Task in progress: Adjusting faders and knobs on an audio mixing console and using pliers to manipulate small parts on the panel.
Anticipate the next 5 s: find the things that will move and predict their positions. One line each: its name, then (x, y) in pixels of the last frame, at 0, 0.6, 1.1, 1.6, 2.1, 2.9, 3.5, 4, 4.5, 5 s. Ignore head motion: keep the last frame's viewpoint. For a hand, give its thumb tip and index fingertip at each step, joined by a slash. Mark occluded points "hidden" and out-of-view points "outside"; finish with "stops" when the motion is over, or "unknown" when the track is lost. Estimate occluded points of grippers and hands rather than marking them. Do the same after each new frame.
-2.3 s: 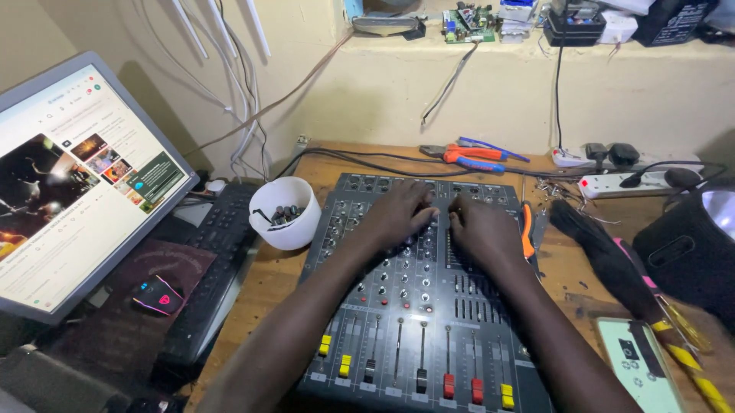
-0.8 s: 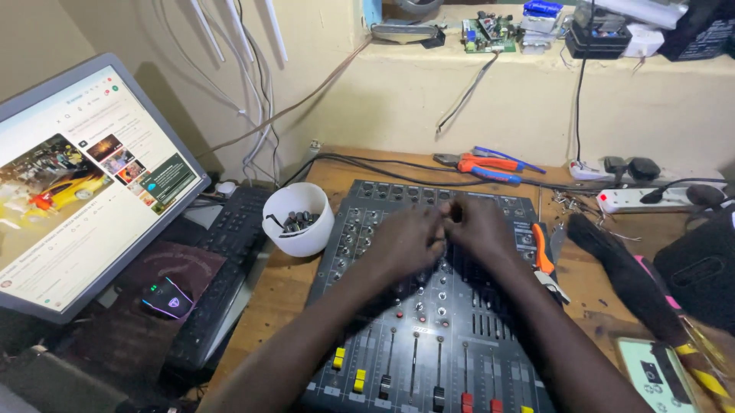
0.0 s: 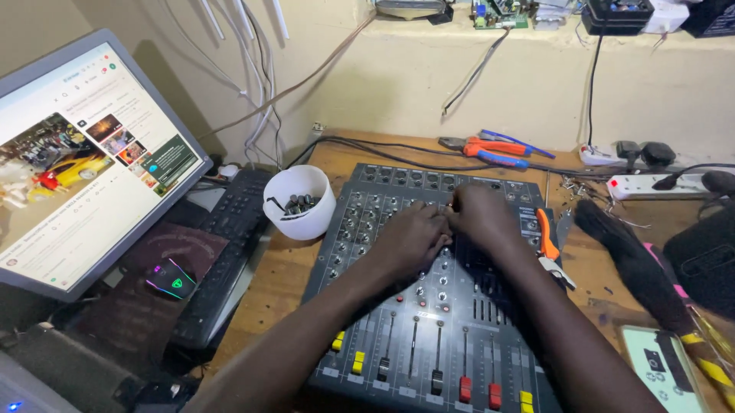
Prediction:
orange-handled pliers: (547, 249) (547, 249) (547, 249) (547, 249) (547, 249) (547, 249) (547, 249) (526, 241) (549, 233) (558, 234)
left hand: (445, 242)/(440, 232) (445, 240)/(440, 236) (449, 240)/(442, 236) (449, 241)/(442, 237) (448, 241)/(442, 240) (442, 230)/(446, 218) (424, 248)/(428, 238) (430, 261)/(429, 251) (436, 258)/(424, 255) (420, 247)/(428, 234)
right hand: (448, 218)/(456, 210) (445, 211)/(448, 199) (445, 212)/(450, 201) (443, 215)/(450, 202) (456, 207)/(453, 191) (586, 243)/(585, 229) (657, 349)/(653, 329) (512, 244)/(527, 238) (535, 230)/(551, 225) (555, 231)/(567, 218)

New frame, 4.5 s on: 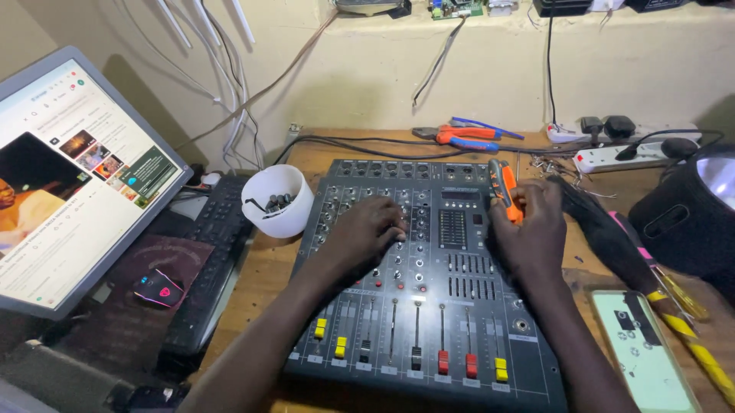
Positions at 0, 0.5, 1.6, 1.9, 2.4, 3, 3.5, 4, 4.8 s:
orange-handled pliers: (509, 204) (514, 203) (403, 191) (409, 163) (407, 164) (399, 163) stops
left hand: (405, 238)/(394, 237) (389, 228)/(396, 216) (398, 198)/(392, 168) (410, 165)/(402, 156) (407, 172)/(405, 159) (402, 166)/(397, 163) (399, 172)/(388, 153) (399, 168)/(399, 165) (398, 174)/(391, 163)
right hand: (498, 204)/(512, 198) (513, 202)/(524, 188) (397, 170)/(383, 138) (411, 143)/(405, 114) (406, 134)/(399, 116) (400, 135)/(390, 112) (393, 139)/(376, 135) (382, 133)/(375, 109) (401, 137)/(378, 123)

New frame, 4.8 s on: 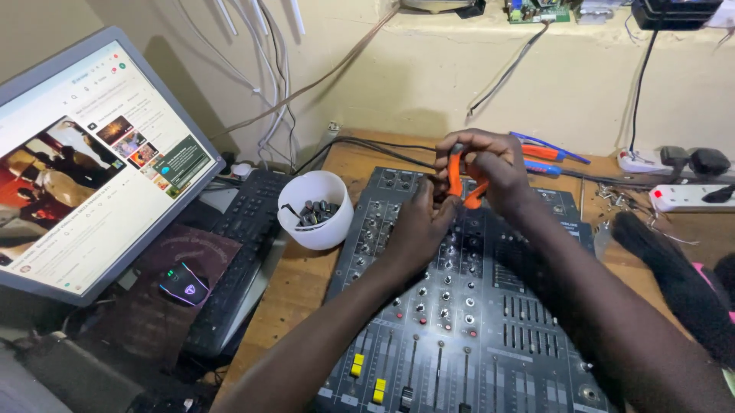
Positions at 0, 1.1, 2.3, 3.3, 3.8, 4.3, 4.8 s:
orange-handled pliers: (462, 192) (464, 195) (458, 219) (460, 219) (461, 221) (459, 225) (462, 219)
left hand: (460, 206)/(451, 191) (456, 200)/(460, 189) (455, 223)/(446, 209) (460, 238)/(452, 218) (462, 224)/(465, 209) (455, 234)/(447, 213) (465, 219)/(467, 205)
right hand: (470, 165)/(442, 145) (469, 162)/(453, 130) (466, 200)/(441, 152) (456, 188)/(433, 189) (463, 203)/(453, 151) (469, 209)/(442, 186) (465, 202)/(450, 150)

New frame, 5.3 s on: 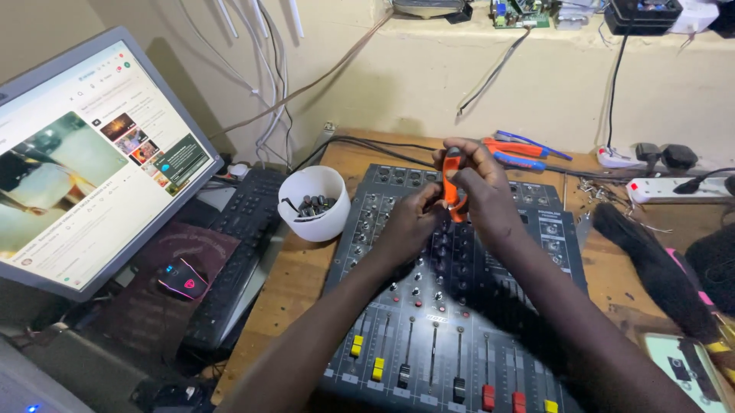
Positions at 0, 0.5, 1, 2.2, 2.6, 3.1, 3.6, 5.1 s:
orange-handled pliers: (454, 200) (453, 196) (455, 194) (450, 209) (453, 215) (449, 216) (447, 223) (449, 225)
left hand: (450, 204)/(456, 197) (448, 200)/(458, 193) (450, 203)/(455, 197) (451, 213)/(456, 206) (448, 234)/(450, 205) (447, 221)/(451, 210) (451, 226)/(453, 213) (448, 233)/(464, 217)
right hand: (450, 174)/(443, 141) (449, 169)/(464, 142) (455, 184)/(455, 150) (444, 189)/(440, 155) (465, 195)/(435, 176) (444, 192)/(429, 156) (452, 202)/(439, 167) (468, 207)/(443, 171)

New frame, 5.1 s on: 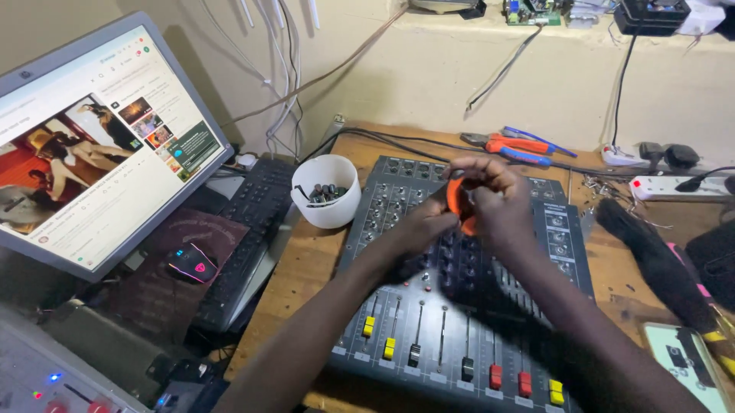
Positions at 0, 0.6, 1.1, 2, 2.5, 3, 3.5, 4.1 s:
orange-handled pliers: (461, 211) (467, 222) (459, 227) (463, 226) (468, 222) (460, 224) (460, 223) (456, 235)
left hand: (458, 220)/(474, 205) (464, 227)/(475, 206) (462, 233)/(473, 239) (455, 232)/(477, 219) (463, 237)/(466, 202) (452, 225)/(465, 204) (465, 223)/(467, 251) (461, 231)/(476, 216)
right hand: (480, 194)/(457, 159) (472, 200)/(449, 160) (457, 217)/(445, 173) (460, 216)/(452, 173) (472, 205)/(451, 195) (460, 209)/(440, 167) (463, 210)/(443, 177) (460, 215)/(422, 181)

